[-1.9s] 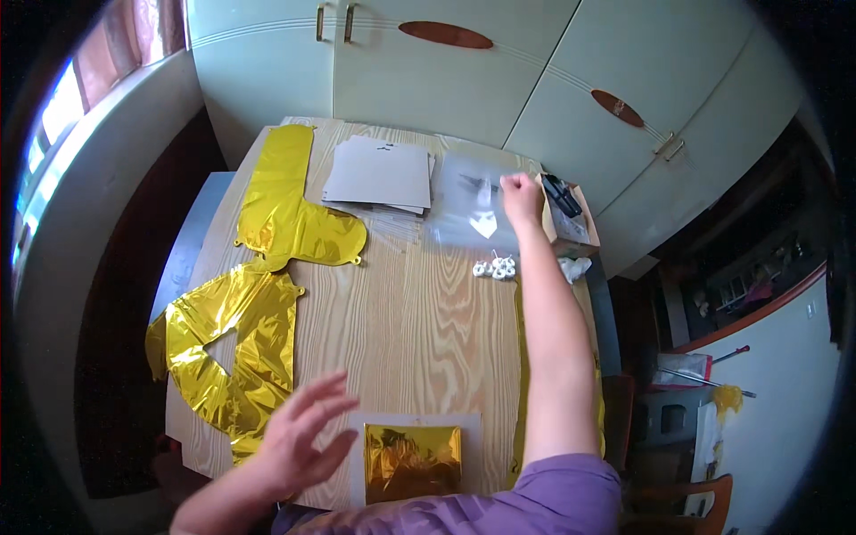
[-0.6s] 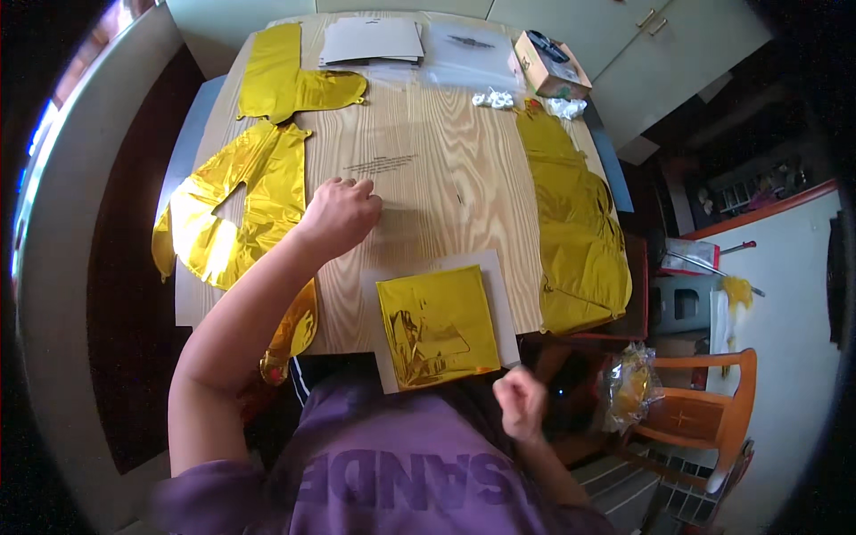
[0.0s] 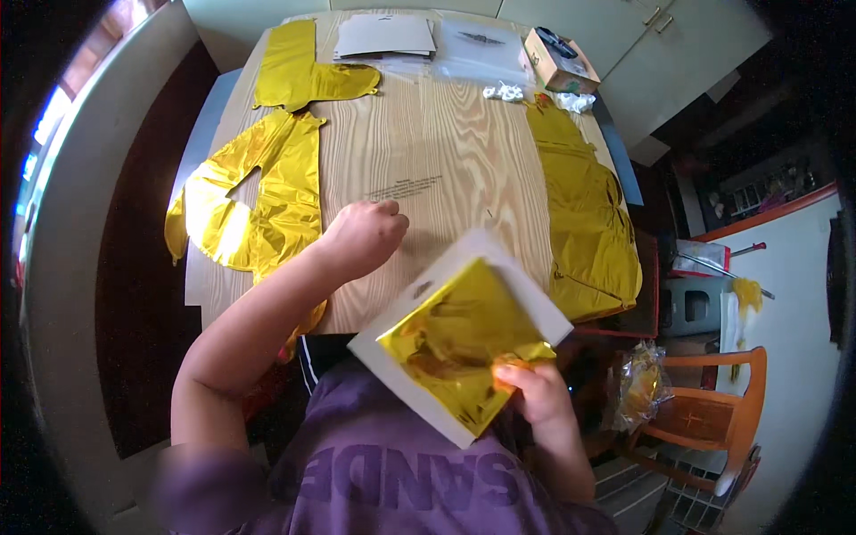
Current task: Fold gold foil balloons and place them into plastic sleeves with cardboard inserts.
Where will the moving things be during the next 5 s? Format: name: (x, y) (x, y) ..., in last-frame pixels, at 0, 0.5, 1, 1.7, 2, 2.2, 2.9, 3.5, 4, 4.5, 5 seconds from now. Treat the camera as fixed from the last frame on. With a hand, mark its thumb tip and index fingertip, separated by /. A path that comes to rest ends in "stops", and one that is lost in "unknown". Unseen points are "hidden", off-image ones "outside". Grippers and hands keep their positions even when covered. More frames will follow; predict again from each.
folded gold foil balloon on cardboard insert: (463, 338) (458, 300) (453, 297) (450, 293) (434, 305) (423, 313) (420, 309) (426, 311) (440, 362) (435, 366) (445, 377)
clear plastic sleeve with warning text: (404, 191) (397, 197) (456, 188) (426, 198) (403, 211) (379, 217) (391, 219) (391, 225) (446, 281) (430, 274) (438, 349)
left hand: (397, 236)/(389, 234) (397, 249)/(400, 243) (402, 236)/(408, 228) (414, 256)/(415, 241) (407, 278)/(407, 259) (413, 273)/(413, 254) (380, 259)/(374, 228) (371, 286)/(365, 245) (391, 316)/(391, 271) (340, 296)/(364, 281) (365, 387)/(381, 359)
right hand: (503, 369)/(498, 368) (476, 334)/(474, 326) (467, 337)/(459, 340) (456, 334)/(451, 328) (442, 344)/(444, 324) (431, 350)/(433, 329) (442, 345)/(435, 326) (466, 345)/(447, 326) (510, 298)/(492, 293) (492, 329)/(476, 336) (493, 366)/(484, 355)

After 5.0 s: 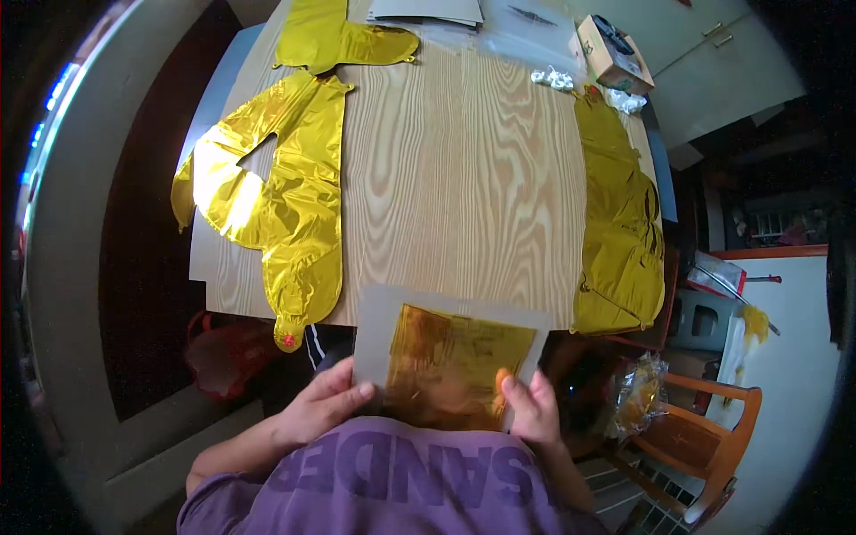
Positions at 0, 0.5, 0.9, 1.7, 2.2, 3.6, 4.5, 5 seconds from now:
folded gold foil balloon on cardboard insert: (452, 368) (453, 333) (454, 321) (459, 305) (455, 298) (450, 278) (442, 259) (441, 259)
clear plastic sleeve with warning text: (452, 354) (453, 323) (454, 316) (459, 305) (455, 298) (450, 278) (442, 259) (441, 259)
left hand: (373, 389)/(392, 357) (382, 392)/(393, 336) (396, 379)/(392, 335) (396, 370)/(401, 352) (402, 364)/(404, 353) (404, 352)/(387, 354) (429, 338)/(446, 299) (439, 337)/(449, 307)
right hand: (504, 376)/(496, 361) (495, 382)/(494, 338) (492, 372)/(496, 339) (489, 379)/(489, 353) (492, 372)/(489, 357) (490, 345)/(484, 347) (490, 334)/(495, 309) (493, 138)/(495, 141)

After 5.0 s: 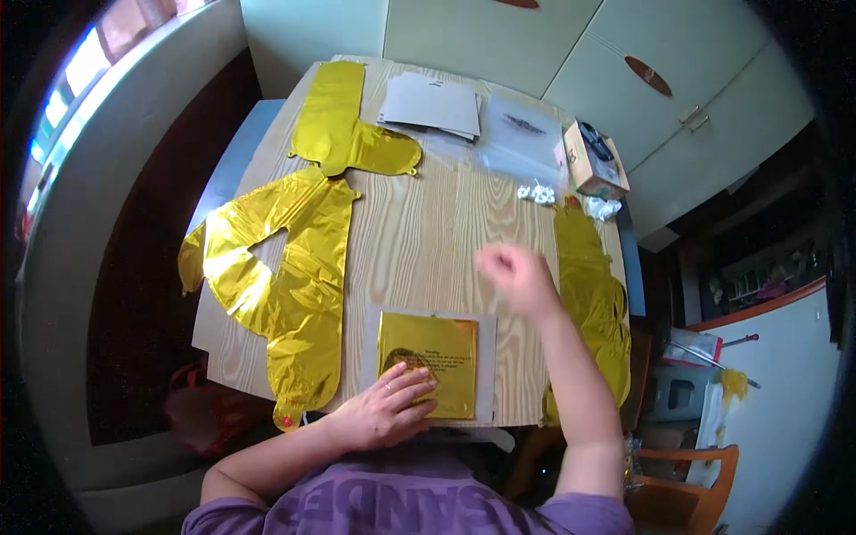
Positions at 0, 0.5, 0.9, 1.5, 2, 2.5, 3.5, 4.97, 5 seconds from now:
left hand: (422, 430)/(433, 405) (421, 431)/(427, 413) (419, 425)/(426, 409) (416, 419)/(423, 409) (413, 419)/(421, 410) (438, 424)/(465, 418) (433, 426)/(462, 416) (222, 347)/(218, 345) (222, 345)/(218, 343)
right hand: (481, 260)/(482, 261) (459, 218)/(468, 215) (509, 433)/(510, 413) (477, 415)/(484, 404) (479, 412)/(485, 396) (489, 425)/(493, 418) (488, 434)/(490, 433) (478, 421)/(486, 418) (478, 422)/(487, 418)

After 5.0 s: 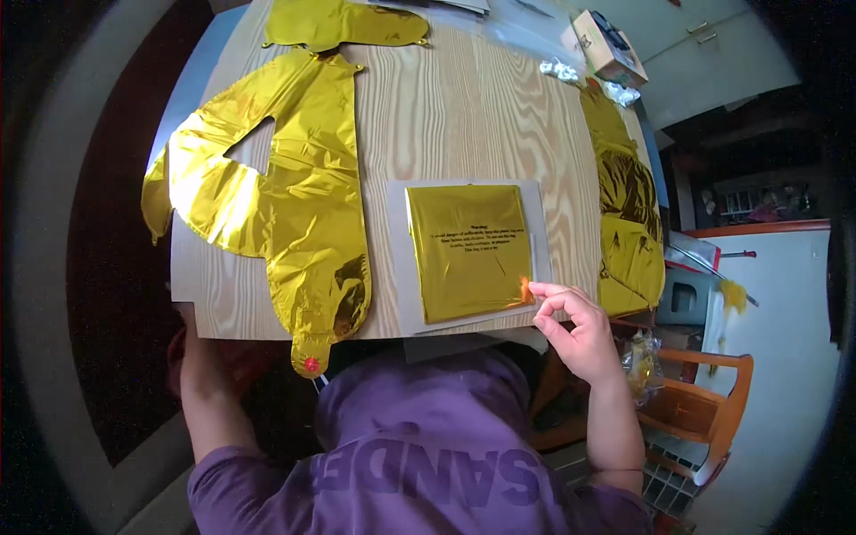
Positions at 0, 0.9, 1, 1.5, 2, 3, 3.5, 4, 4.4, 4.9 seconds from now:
folded gold foil balloon on cardboard insert: (471, 251) (471, 251) (471, 251) (474, 259) (455, 239) (540, 336) (534, 266) (581, 240) (643, 277) (709, 328)
clear plastic sleeve with warning text: (471, 251) (471, 251) (471, 251) (474, 259) (455, 239) (540, 336) (534, 266) (581, 240) (643, 277) (709, 328)
left hand: (212, 297)/(207, 297) (383, 417)/(363, 405) (409, 390)/(404, 372) (411, 328)/(406, 326) (492, 361)/(517, 323) (469, 411)/(494, 405) (490, 303)/(467, 221) (517, 230)/(517, 243) (547, 256)/(551, 246) (473, 317)/(490, 315)
right hand: (538, 319)/(547, 314) (527, 330)/(527, 303) (528, 329)/(529, 307) (534, 308)/(548, 310) (522, 289)/(542, 288) (565, 274)/(546, 272) (602, 281)/(588, 264) (632, 179)/(618, 187) (672, 243)/(659, 237) (723, 329)/(722, 321)

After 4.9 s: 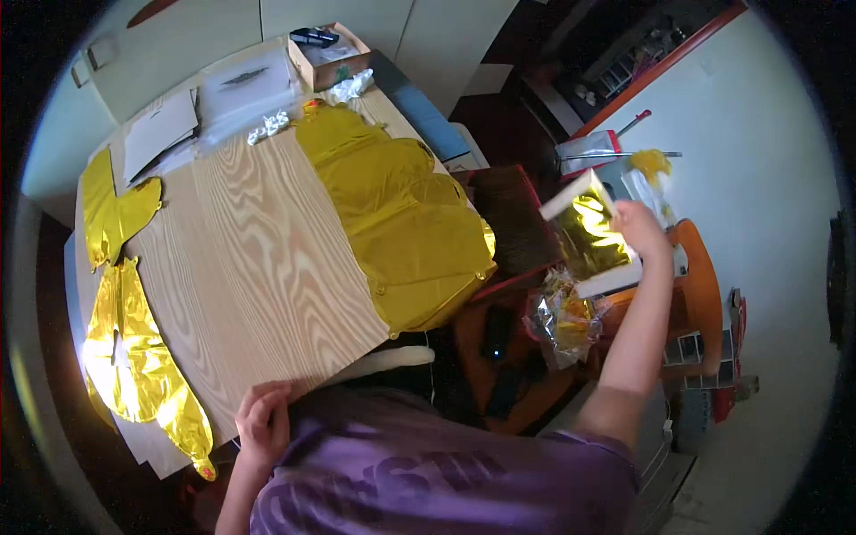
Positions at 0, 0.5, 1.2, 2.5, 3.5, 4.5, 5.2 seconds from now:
gold foil letter A balloon: (140, 348) (140, 348) (147, 350) (148, 348) (141, 337) (91, 355) hidden
left hand: (279, 397)/(284, 391) (292, 403)/(295, 391) (218, 464)/(206, 453) (166, 413)/(167, 423) (117, 378)/(94, 356) (65, 376)/(67, 378) unknown
right hand: (611, 223)/(607, 215) (379, 167)/(375, 168) (581, 239)/(586, 232) (199, 414)/(186, 401) (166, 350)/(161, 322) (161, 342)/(144, 302) (137, 373)/(109, 302)

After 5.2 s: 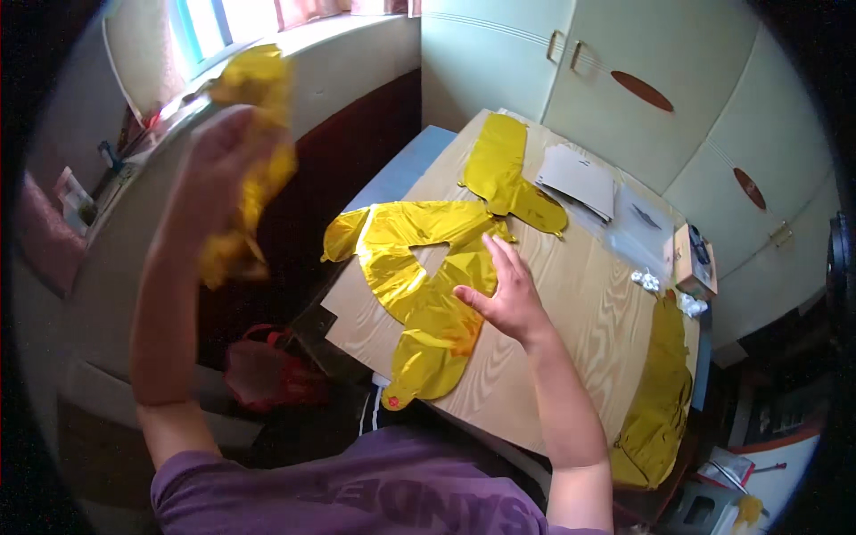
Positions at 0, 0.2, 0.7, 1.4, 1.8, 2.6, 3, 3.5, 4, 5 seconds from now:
gold foil letter A balloon: (257, 154) (484, 283) (515, 361) (524, 386) (499, 372) (487, 377) stops
long gold foil balloon: (655, 395) (655, 395) (655, 395) (655, 395) (655, 395) (651, 386) (659, 383) (711, 503) (720, 534) (577, 358)
left hand: (274, 136)/(277, 132) (578, 307)/(598, 214) (541, 314)/(528, 293) (537, 360)/(557, 312) (497, 354)/(501, 343) (526, 375)/(551, 345) (651, 353)/(649, 334) (632, 386)/(652, 334) (654, 379)/(664, 329) (504, 358)/(525, 334)
right hand: (455, 296)/(489, 236) (553, 306)/(537, 228) (605, 365)/(606, 355) (614, 382)/(617, 371) (599, 379)/(604, 364) (647, 336)/(652, 343) (665, 336)/(665, 342) (742, 513)/(741, 509) (729, 529)/(729, 529) (566, 359)/(579, 331)

